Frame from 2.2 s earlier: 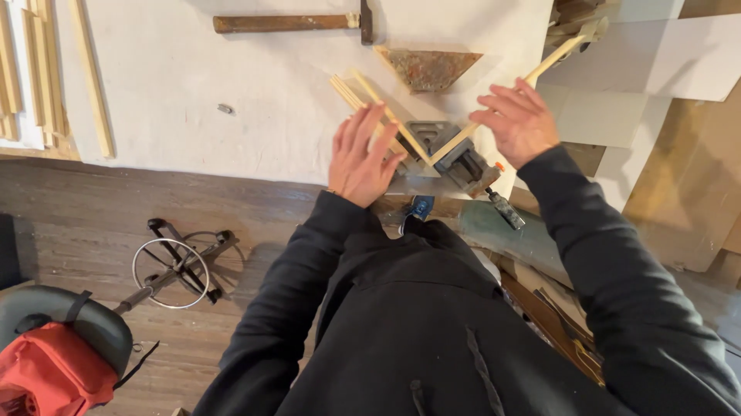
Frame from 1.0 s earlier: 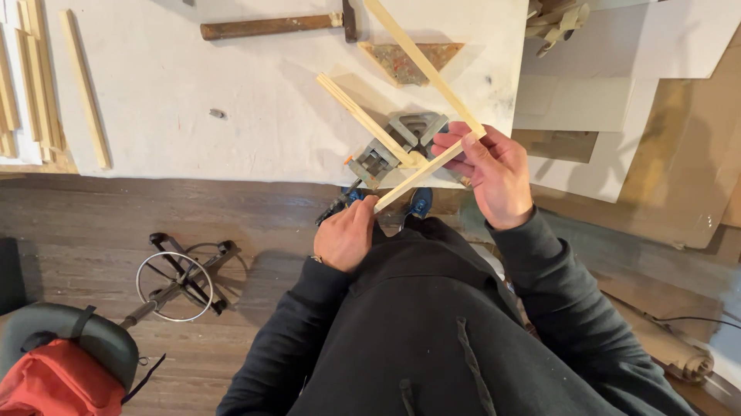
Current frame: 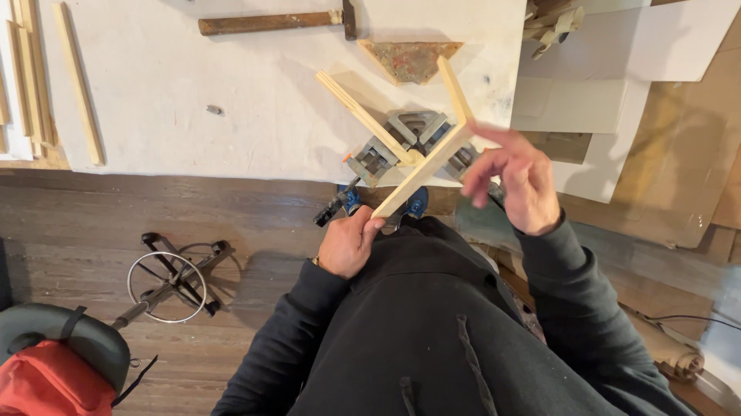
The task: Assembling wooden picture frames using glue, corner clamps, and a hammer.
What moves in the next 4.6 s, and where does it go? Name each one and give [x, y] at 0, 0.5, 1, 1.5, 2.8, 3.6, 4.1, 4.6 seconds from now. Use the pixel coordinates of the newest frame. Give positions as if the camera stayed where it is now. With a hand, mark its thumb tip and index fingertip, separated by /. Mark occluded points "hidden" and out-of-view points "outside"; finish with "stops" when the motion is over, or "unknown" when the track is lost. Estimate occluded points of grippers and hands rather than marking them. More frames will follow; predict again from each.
L-shaped wooden frame piece: [446, 148] [453, 150] [474, 171] [439, 121] [295, 78] [245, 209] [215, 290] [155, 252]
left hand: [381, 218]/[374, 222] [384, 221]/[379, 225] [392, 224]/[373, 228] [377, 205]/[370, 193] [281, 214]/[265, 190] [223, 224]/[220, 221] outside [121, 279]/[99, 247]
right hand: [526, 168]/[482, 160] [531, 126]/[544, 74] [524, 170]/[491, 135] [518, 160]/[516, 174] [329, 152]/[318, 180] unknown

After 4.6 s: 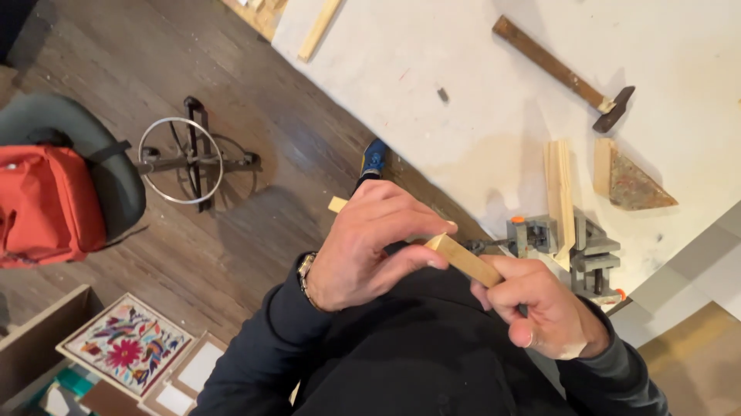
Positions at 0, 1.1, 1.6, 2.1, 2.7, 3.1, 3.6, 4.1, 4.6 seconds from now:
L-shaped wooden frame piece: [454, 252] [394, 139] [394, 32] [545, 21] stops
long thin wooden strip: [320, 28] [320, 28] [320, 28] outside outside [517, 108] [590, 192] [590, 139] [590, 139]
left hand: [443, 272]/[447, 230] [333, 175]/[336, 162] [349, 109]/[347, 83] [365, 89]/[366, 65] [357, 26]/[354, 1] [445, 102]/[458, 83] [550, 180]/[563, 176] [564, 6]/outside outside
right hand: [527, 343]/[528, 318] [375, 213]/[414, 201] [407, 198]/[424, 201] [442, 192]/[443, 205] [486, 231]/[479, 225] [531, 272]/[516, 282] [593, 319]/[573, 318] [556, 269]/[536, 275] [558, 255]/[561, 245]

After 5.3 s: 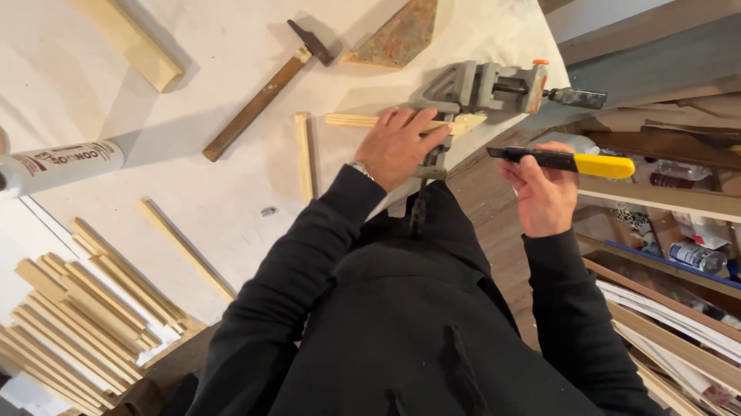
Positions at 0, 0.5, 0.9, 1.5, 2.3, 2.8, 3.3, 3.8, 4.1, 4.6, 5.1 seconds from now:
long thin wooden strip: [306, 159] [306, 159] [306, 159] [306, 159] [306, 159] [306, 159] [306, 159] [306, 159] [306, 159] [306, 159] [286, 146]
yellow and black utility knife: [564, 162] [567, 130] [524, 148] [519, 149] [517, 142] [530, 144] [520, 164] [369, 164] [244, 225] [178, 187] [178, 187]
left hand: [423, 149]/[449, 123] [429, 144]/[442, 120] [435, 143]/[451, 118] [438, 140]/[448, 112] [436, 143]/[446, 110] [435, 145]/[444, 111] [467, 159]/[452, 139] [164, 215]/[182, 238] [146, 291]/[181, 297] [228, 218]/[238, 228] [287, 181]/[274, 162]
right hand: [531, 159]/[538, 145] [508, 131]/[528, 120] [490, 122]/[515, 120] [482, 129]/[506, 126] [482, 124]/[506, 124] [488, 123]/[506, 123] [479, 158]/[489, 161] [355, 200]/[359, 195] [254, 257]/[263, 253] [340, 231]/[351, 237] [439, 198]/[428, 193]

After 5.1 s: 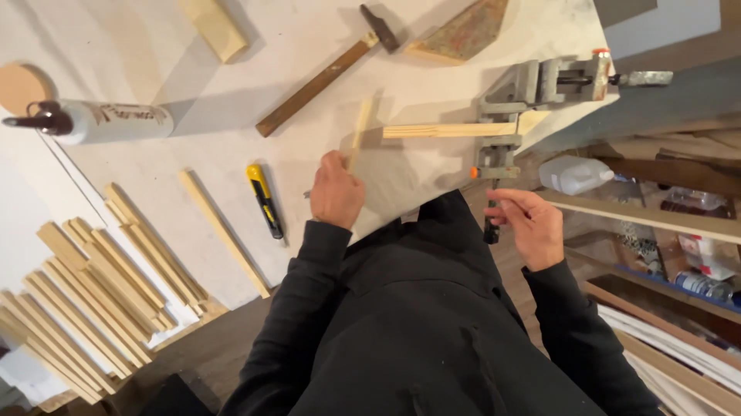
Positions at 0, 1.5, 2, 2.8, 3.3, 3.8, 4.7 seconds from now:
long thin wooden strip: [358, 141] outside [543, 10] stops
grooved wooden strip: [448, 131] [448, 131] [448, 131] [448, 131] [448, 131] [448, 131] [491, 80]
short thin wooden strip: hidden hidden hidden [500, 74] [501, 134] [478, 76] [466, 79]
right hand: [512, 200]/[497, 195] [530, 31]/[549, 8] [566, 139]/[564, 151] [537, 158]/[536, 149] [513, 144]/[516, 119] [503, 171]/[497, 160] [563, 98]/[563, 91]

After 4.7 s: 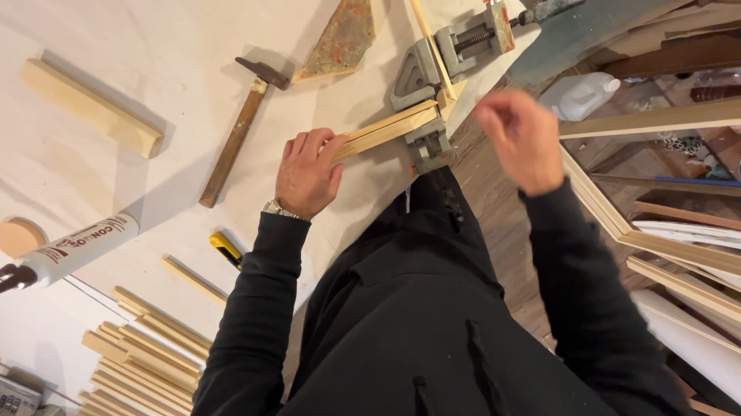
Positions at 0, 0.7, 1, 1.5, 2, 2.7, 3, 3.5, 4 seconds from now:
long thin wooden strip: [432, 46] [427, 42] [425, 45] [425, 46] [410, 12] [404, 1] [407, 34] stops
grooved wooden strip: [384, 135] [408, 131] [425, 127] [444, 106] stops
short thin wooden strip: [384, 122] [394, 125] [406, 119] [377, 132] [377, 132] [377, 132] [377, 132] [370, 133] [363, 135]
paint-stained triangular wooden block: [340, 44] [340, 44] [340, 44] [363, 44] [409, 74] [405, 74] [384, 101] stops
left hand: [341, 171]/[348, 140] [362, 161]/[371, 141] [387, 154]/[392, 125] [350, 57]/[346, 18] [405, 89]/[403, 28] [405, 90]/[385, 41] [343, 181]/[343, 131] [331, 151]/[348, 136] [337, 160]/[341, 126]
right hand: [481, 113]/[480, 105] [410, 12]/outside [412, 12]/outside [412, 11]/outside [421, 8]/outside [420, 20]/[418, 4] [393, 108]/[384, 75] [397, 126]/[377, 82] [398, 114]/[378, 79]

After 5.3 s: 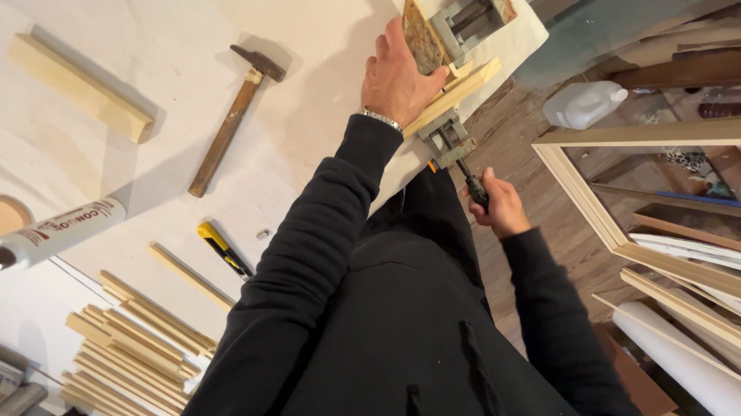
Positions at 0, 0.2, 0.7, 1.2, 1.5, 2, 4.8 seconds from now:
paint-stained triangular wooden block: [423, 42] [423, 44] [422, 36] [422, 32] [426, 36] [427, 27] [490, 53]
grey metal corner clamp: [459, 67] [460, 66] [458, 51] [454, 42] [455, 42] [458, 32] [522, 23]
left hand: [444, 72]/[397, 15] [444, 71]/[397, 16] [444, 70]/[396, 20] [446, 69]/[396, 20] [447, 72]/[402, 27] [452, 62]/[404, 26] outside
right hand: [488, 172]/[474, 186] [468, 182]/[477, 180] [460, 180]/[472, 184] [459, 179]/[473, 183] [460, 174]/[473, 186] [468, 169]/[480, 178] outside

